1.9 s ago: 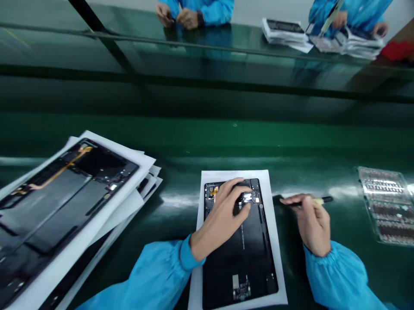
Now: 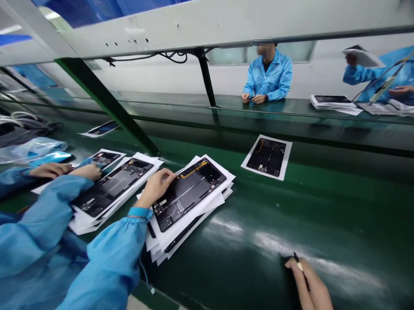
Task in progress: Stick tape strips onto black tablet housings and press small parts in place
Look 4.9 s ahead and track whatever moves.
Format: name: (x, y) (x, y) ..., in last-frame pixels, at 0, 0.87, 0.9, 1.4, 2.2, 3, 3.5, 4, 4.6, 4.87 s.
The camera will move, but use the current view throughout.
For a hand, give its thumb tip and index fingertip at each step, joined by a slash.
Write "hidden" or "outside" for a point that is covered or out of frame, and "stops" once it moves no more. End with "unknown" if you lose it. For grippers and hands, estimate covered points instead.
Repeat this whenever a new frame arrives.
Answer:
black tablet housing on white sheet: (188, 193) (186, 196) (187, 196) (274, 268) (280, 271) stops
black tweezers with tape-wrapped grip: (299, 265) (193, 215) (192, 215) (326, 309) (345, 274) (346, 276) (347, 273) (346, 277) (363, 270) (293, 244)
left hand: (178, 175)/(173, 178) (177, 176)/(167, 183) (175, 175)/(166, 182) (245, 256)/(235, 232) (304, 244)/(306, 245) (297, 247)/(300, 251) (296, 248)/(299, 251) (297, 248)/(301, 251) (294, 237)/(301, 229) (269, 254)/(270, 256)
right hand: (288, 270)/(280, 269) (187, 215)/(185, 221) (187, 216)/(186, 222) (306, 296)/outside (324, 263)/(324, 266) (325, 265)/(323, 264) (323, 263)/(323, 262) (324, 267)/(321, 265) (347, 258)/(329, 258) (290, 242)/(288, 238)

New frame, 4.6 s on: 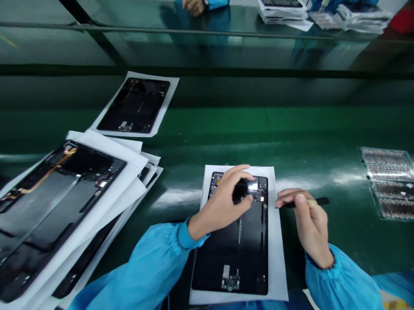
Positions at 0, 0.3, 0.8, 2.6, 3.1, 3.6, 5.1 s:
black tweezers with tape-wrapped grip: (305, 202) (246, 198) outside hidden (282, 309) (265, 270) outside
translucent tape backing strip: hidden (239, 227) (238, 281) hidden hidden hidden hidden
left hand: (244, 195)/(250, 184) (214, 228)/(217, 229) (235, 300)/(242, 291) (248, 238)/(248, 237) (245, 204)/(241, 203) (248, 200)/(242, 199) (247, 200)/(242, 200)
right hand: (292, 197)/(277, 202) (243, 198)/(241, 194) outside/(239, 308) unknown

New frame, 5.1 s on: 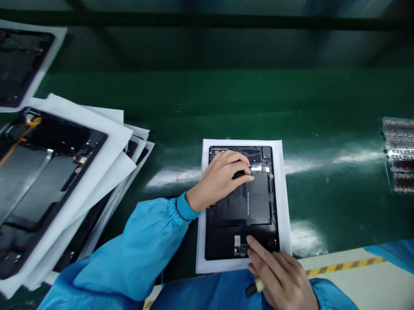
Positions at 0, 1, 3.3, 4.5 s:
black tablet housing on white sheet: (40, 185) (40, 185) (24, 190) (232, 209)
black tweezers with tape-wrapped grip: (257, 286) (250, 198) (225, 222) hidden
left hand: (252, 177)/(247, 177) (224, 166)/(218, 148) outside (192, 198)/(187, 181)
right hand: (257, 262)/(249, 253) (257, 196)/(250, 198) (214, 220)/(214, 217) unknown

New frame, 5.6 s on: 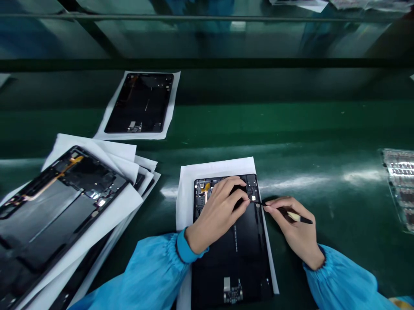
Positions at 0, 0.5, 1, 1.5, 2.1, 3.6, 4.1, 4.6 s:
black tweezers with tape-wrapped grip: (288, 214) (292, 212) (282, 212) (303, 203) (251, 304) outside hidden hidden
translucent tape backing strip: hidden hidden hidden hidden (235, 265) (343, 297) hidden hidden
left hand: (245, 200)/(246, 202) (244, 199)/(246, 204) (244, 200)/(246, 205) (245, 200)/(248, 196) (226, 281)/(240, 268) unknown
right hand: (269, 208)/(271, 210) (269, 205)/(272, 207) (265, 209)/(264, 210) (296, 197)/(284, 205) (253, 260)/(235, 264) outside unknown

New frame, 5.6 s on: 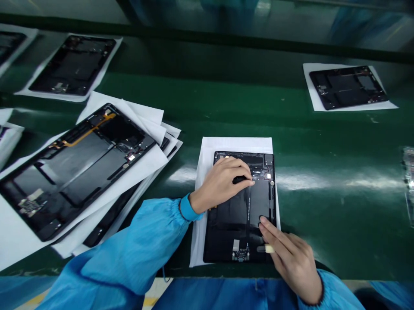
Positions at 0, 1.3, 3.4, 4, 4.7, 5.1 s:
black tablet housing on white sheet: (348, 87) (348, 87) (298, 87) (291, 111) (254, 214) (254, 214)
black tweezers with tape-wrapped grip: (268, 249) (257, 276) (273, 202) (318, 179) (331, 199) (310, 195)
left hand: (253, 181)/(250, 183) (252, 182)/(249, 176) (263, 81)/(256, 80) (287, 121)/(283, 111) (267, 263)/(271, 251) (277, 182)/(278, 183)
right hand: (276, 242)/(258, 227) (263, 265)/(247, 247) (279, 200)/(270, 187) (310, 174)/(297, 165) (324, 196)/(305, 198) (293, 190)/(292, 192)

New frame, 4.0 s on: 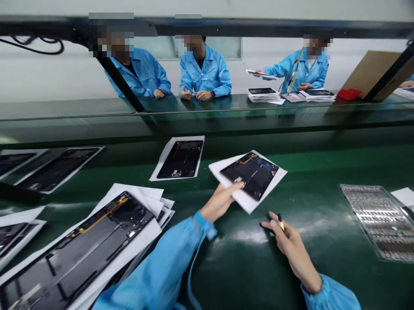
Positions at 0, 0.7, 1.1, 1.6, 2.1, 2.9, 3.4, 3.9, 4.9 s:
black tablet housing on white sheet: (250, 175) (233, 274) stops
black tweezers with tape-wrapped grip: (281, 224) (289, 241) (277, 240) (277, 243) (277, 240) (287, 235) (238, 240) outside outside
translucent tape backing strip: hidden hidden hidden hidden hidden hidden (234, 275) outside (313, 256)
left hand: (246, 183)/(244, 176) outside (251, 233)/(253, 234) (246, 236)/(249, 239) (245, 237)/(248, 239) (243, 232)/(246, 229) (224, 285)/(228, 288) outside unknown
right hand: (271, 221)/(267, 214) (282, 239)/(273, 245) (263, 239)/(263, 241) (264, 241)/(262, 243) (261, 240)/(261, 240) (280, 229)/(271, 237) (245, 241)/(238, 241) outside (324, 296)/(320, 297)

